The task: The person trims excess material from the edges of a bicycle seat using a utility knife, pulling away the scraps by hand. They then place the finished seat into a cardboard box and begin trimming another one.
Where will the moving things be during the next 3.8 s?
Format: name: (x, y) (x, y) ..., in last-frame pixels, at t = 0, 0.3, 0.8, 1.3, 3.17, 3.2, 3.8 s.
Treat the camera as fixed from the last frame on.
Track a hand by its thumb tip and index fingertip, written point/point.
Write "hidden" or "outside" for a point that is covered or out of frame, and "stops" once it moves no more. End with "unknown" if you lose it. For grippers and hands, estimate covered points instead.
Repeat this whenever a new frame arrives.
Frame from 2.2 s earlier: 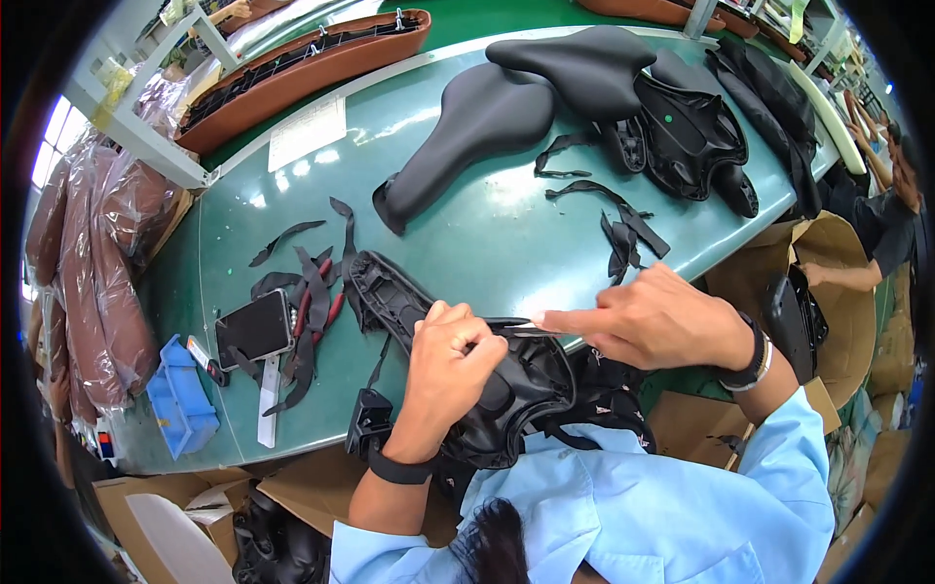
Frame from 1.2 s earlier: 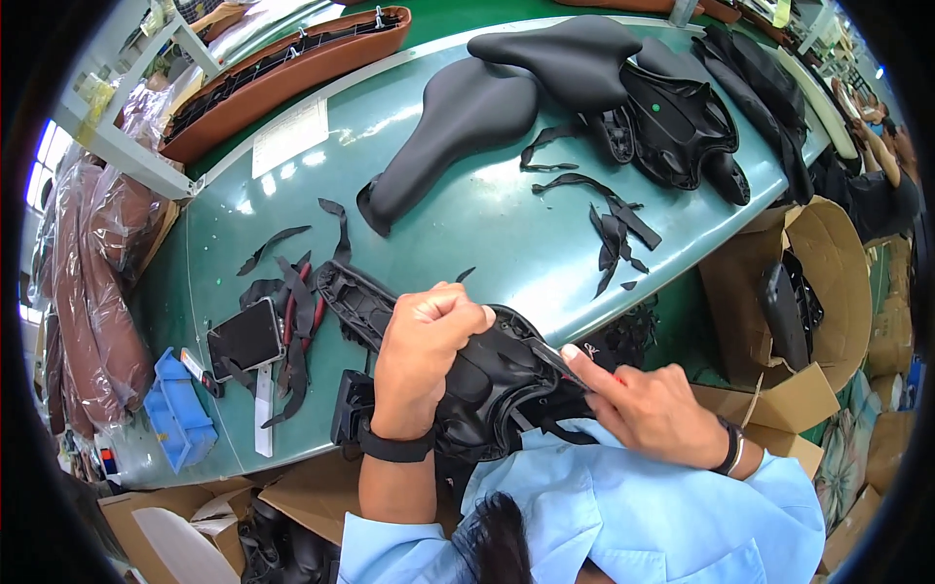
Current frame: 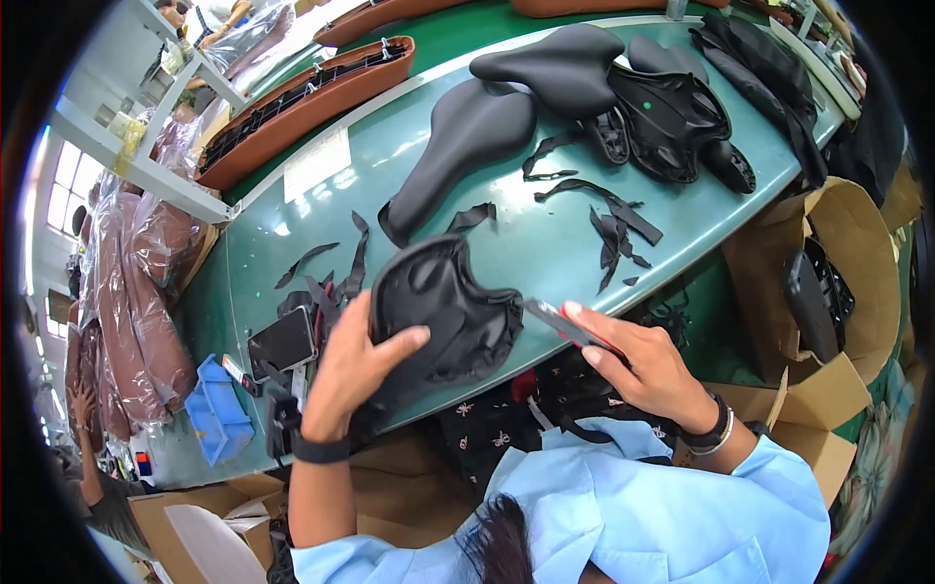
red utility knife: (576, 330) (550, 323) (537, 371) (480, 317) (487, 303) (488, 302) (512, 297)
black bicycle seat: (427, 328) (422, 360) (442, 386) (449, 396) (465, 369) (465, 368) (465, 357)
left hand: (424, 336)/(401, 293) (417, 364)/(390, 323) (433, 391)/(397, 364) (439, 406)/(398, 382) outside outside (311, 361)/(350, 304)
right hand: (589, 353)/(571, 303) (573, 338)/(542, 299) (549, 403)/(536, 338) (506, 344)/(480, 281) (499, 342)/(492, 296) (499, 341)/(492, 296) (503, 342)/(509, 294)

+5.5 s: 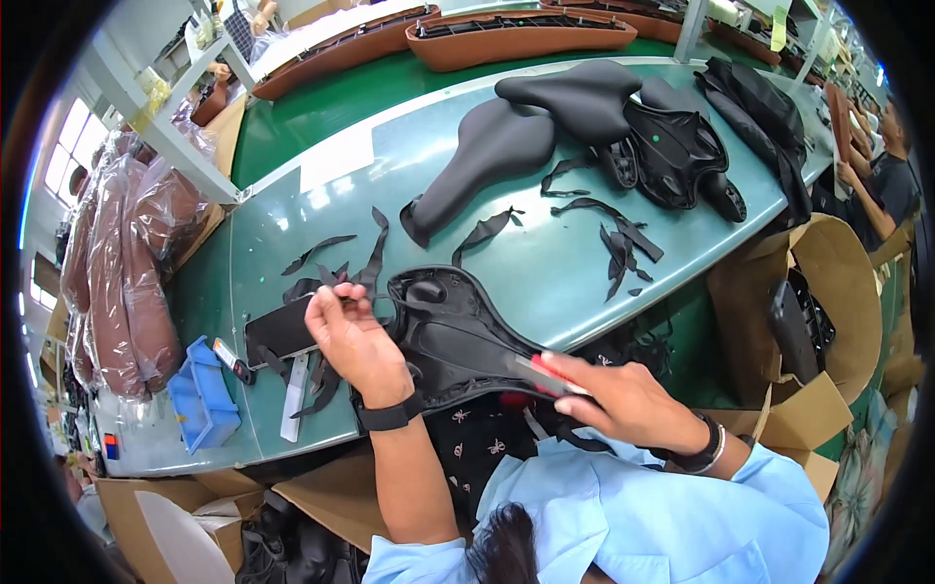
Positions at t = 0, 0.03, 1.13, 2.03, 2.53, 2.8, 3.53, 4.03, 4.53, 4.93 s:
red utility knife: (555, 378) (554, 365) (671, 319) (624, 319) (604, 319) (498, 301) (494, 269) (559, 288) (565, 331) (596, 387)
black bicycle seat: (465, 347) (465, 349) (802, 405) hidden hidden hidden hidden hidden hidden hidden
black bicycle seat with green sticker: (482, 158) (482, 158) (482, 158) (477, 271) (491, 323) stops
left hand: (318, 291)/(324, 290) (323, 286)/(329, 286) (738, 384)/(739, 325) (532, 318)/(551, 315) (495, 326)/(490, 331) (499, 324)/(492, 327) (504, 321)/(498, 312) (510, 310)/(501, 310) (506, 312)/(497, 315) (488, 309)/(487, 307)
right hand: (564, 408)/(550, 350) (564, 392)/(552, 334) (669, 358)/(667, 341) (613, 340)/(615, 301) (594, 359)/(598, 300) (535, 327)/(509, 277) (518, 301)/(507, 269) (575, 308)/(553, 263) (593, 355)/(560, 306) (619, 413)/(603, 361)

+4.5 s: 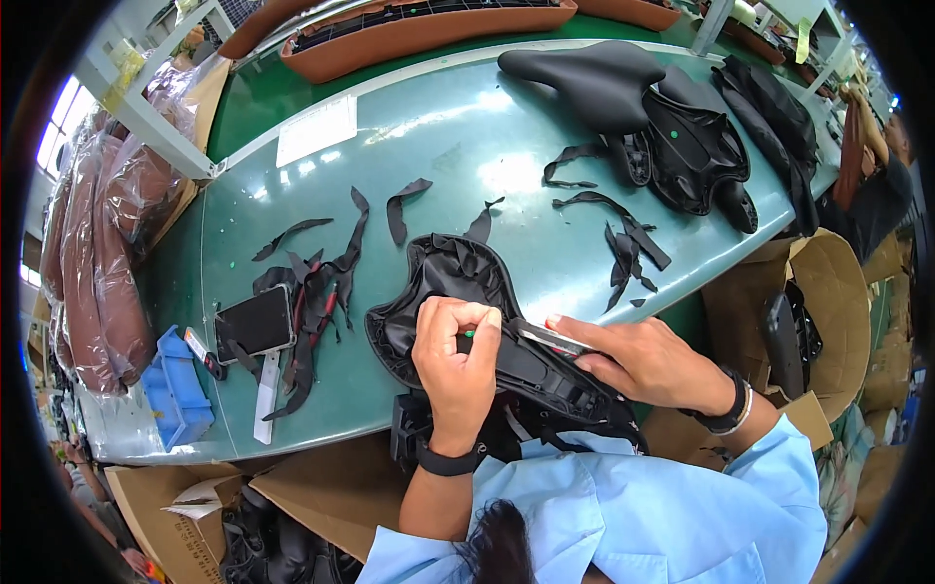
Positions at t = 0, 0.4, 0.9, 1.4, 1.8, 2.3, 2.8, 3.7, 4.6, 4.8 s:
red utility knife: (558, 342) (587, 402) (550, 398) (565, 309) (566, 339) (592, 381) (565, 248) (609, 378) (574, 353) (582, 324)
black bicycle seat with green sticker: (482, 336) (478, 357) (494, 345) (485, 338) (457, 350) (449, 370) (460, 390) (496, 354) (494, 378) (468, 390)
curved black trim strip: hidden hidden hidden hidden hidden hidden hidden (470, 330) (445, 104) (456, 145)
left hand: (493, 317)/(484, 321) (474, 320)/(472, 316) (449, 343)/(415, 322) (410, 313)/(374, 286) (421, 326)/(414, 312) (423, 349)/(417, 331) (413, 376)/(373, 361) (437, 313)/(432, 337) (449, 302)/(414, 255) (445, 381)/(426, 338)
right hand: (587, 368)/(554, 314) (609, 429)/(597, 377) (540, 438)/(549, 360) (550, 354)/(559, 288) (579, 356)/(545, 319) (600, 401)/(565, 358) (554, 294)/(553, 225) (622, 405)/(590, 356) (583, 383)/(578, 325) (589, 364)/(584, 308)

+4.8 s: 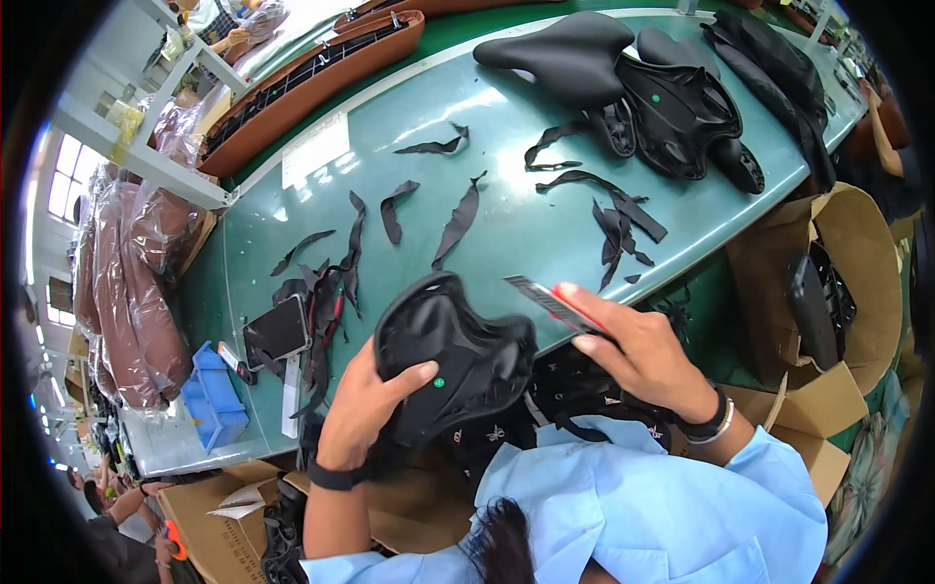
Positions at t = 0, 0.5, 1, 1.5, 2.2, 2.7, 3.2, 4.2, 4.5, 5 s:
red utility knife: (564, 308) (552, 347) (588, 320) (465, 273) (525, 274) (616, 292) (645, 382) (659, 320) (651, 269) (615, 278)
black bicycle seat with green sticker: (438, 377) (449, 392) (465, 410) (466, 341) (483, 335) (485, 338) (724, 303) hidden hidden hidden
black bicycle seat with green sticker: (565, 55) (565, 55) (565, 55) (565, 55) (565, 55) (565, 55) (565, 55) (448, 51) (465, 281) (472, 330)
left hand: (440, 370)/(426, 332) (436, 380)/(418, 356) (454, 404)/(416, 382) (450, 358)/(493, 359) (445, 254)/(445, 287) (351, 298)/(352, 277) (660, 322)/(636, 265) (390, 93)/(382, 86) (341, 285)/(365, 277) (515, 316)/(498, 320)
right hand: (577, 348)/(562, 292) (570, 373)/(549, 318) (577, 368)/(577, 302) (478, 326)/(463, 276) (552, 304)/(509, 252) (603, 349)/(607, 274) (659, 332)/(656, 317) (646, 329)/(654, 303) (623, 307)/(642, 255) (599, 321)/(612, 256)

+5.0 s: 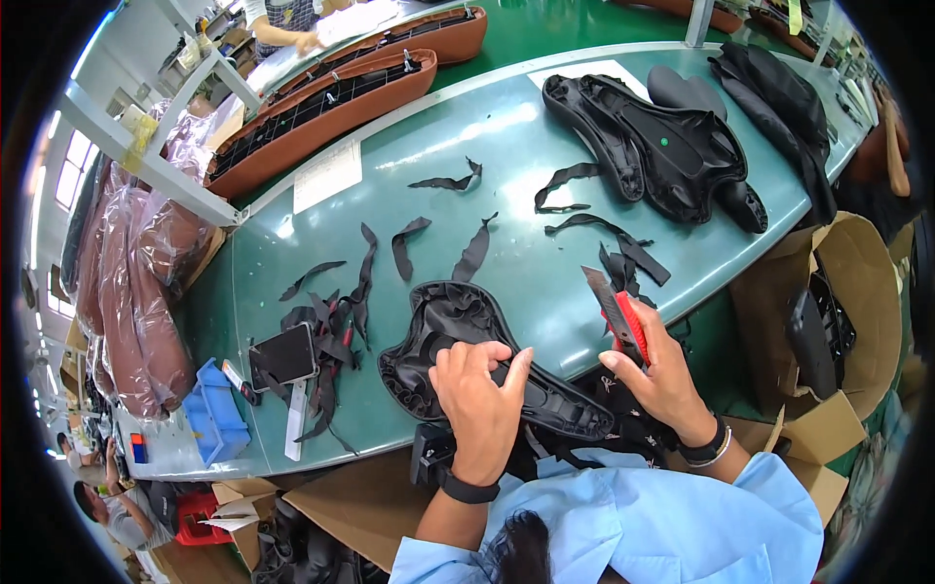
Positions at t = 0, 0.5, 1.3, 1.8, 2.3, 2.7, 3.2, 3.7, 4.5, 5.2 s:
red utility knife: (619, 318) (543, 361) (607, 360) (643, 317) (554, 372) (576, 374) (520, 361) (525, 288) (614, 389) (580, 389)
black bicycle seat with green sticker: (479, 365) (478, 372) (481, 359) (484, 381) (470, 380) (468, 384) (472, 396) (481, 391) stops
wide black trim strip: hidden hidden hidden hidden hidden hidden hidden hidden (486, 359) (499, 333)
left hand: (522, 352)/(504, 357) (505, 358)/(496, 365) (527, 455)/(520, 442) (445, 355)/(447, 326) (446, 342)/(434, 318) (450, 344)/(447, 321) (447, 369)/(428, 334) (498, 366)/(474, 351) (441, 344)/(437, 373) (459, 301)/(448, 335)
right hand: (603, 360)/(618, 297) (571, 387)/(539, 333) (592, 414)/(611, 333) (613, 360)/(638, 295) (571, 396)/(550, 343) (604, 395)/(550, 366) (546, 385)/(523, 330) (531, 329)/(519, 263) (625, 418)/(590, 373) (588, 428)/(588, 366)

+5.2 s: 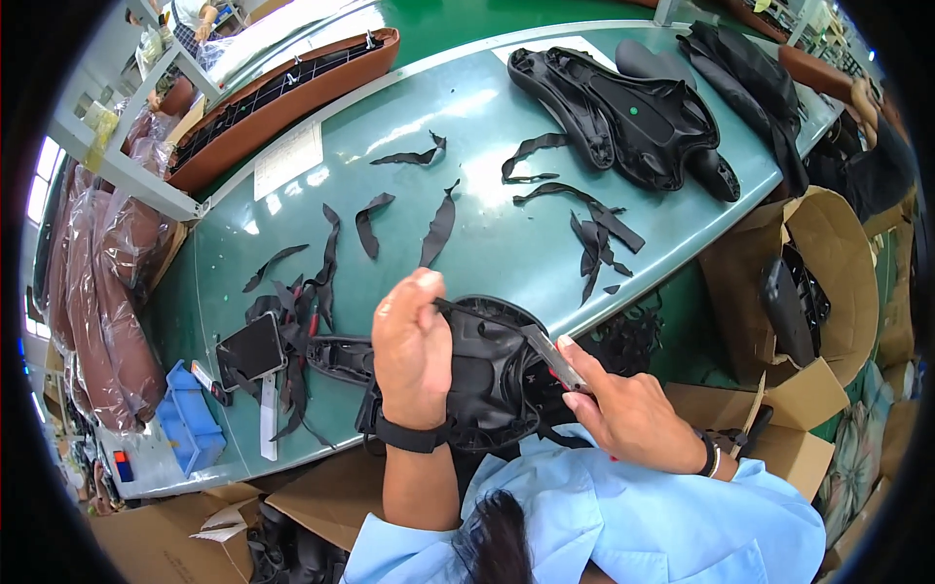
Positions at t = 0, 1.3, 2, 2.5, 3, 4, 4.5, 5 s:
red utility knife: (560, 364) (534, 388) (462, 326) (470, 234) (521, 286) (577, 303) (568, 315) (549, 341)
black bicycle seat with green sticker: (456, 374) (442, 415) (423, 393) (484, 353) (481, 346) (434, 366) (430, 334) (440, 338)
wide black trim strip: (470, 311) (458, 200) stops
left hand: (427, 279)/(418, 316) (439, 412)/(394, 386) (405, 392)/(408, 375) (467, 274)/(454, 280) (408, 261)/(418, 293) (403, 375)/(372, 345) (520, 332)/(495, 324) (508, 342)/(501, 337)
right hand: (571, 404)/(565, 340) (550, 419)/(533, 360) (473, 374)/(452, 306) (482, 272)/(463, 217) (545, 312)/(496, 270) (556, 349)/(558, 302) (571, 350)/(569, 296) (577, 372)/(551, 320)

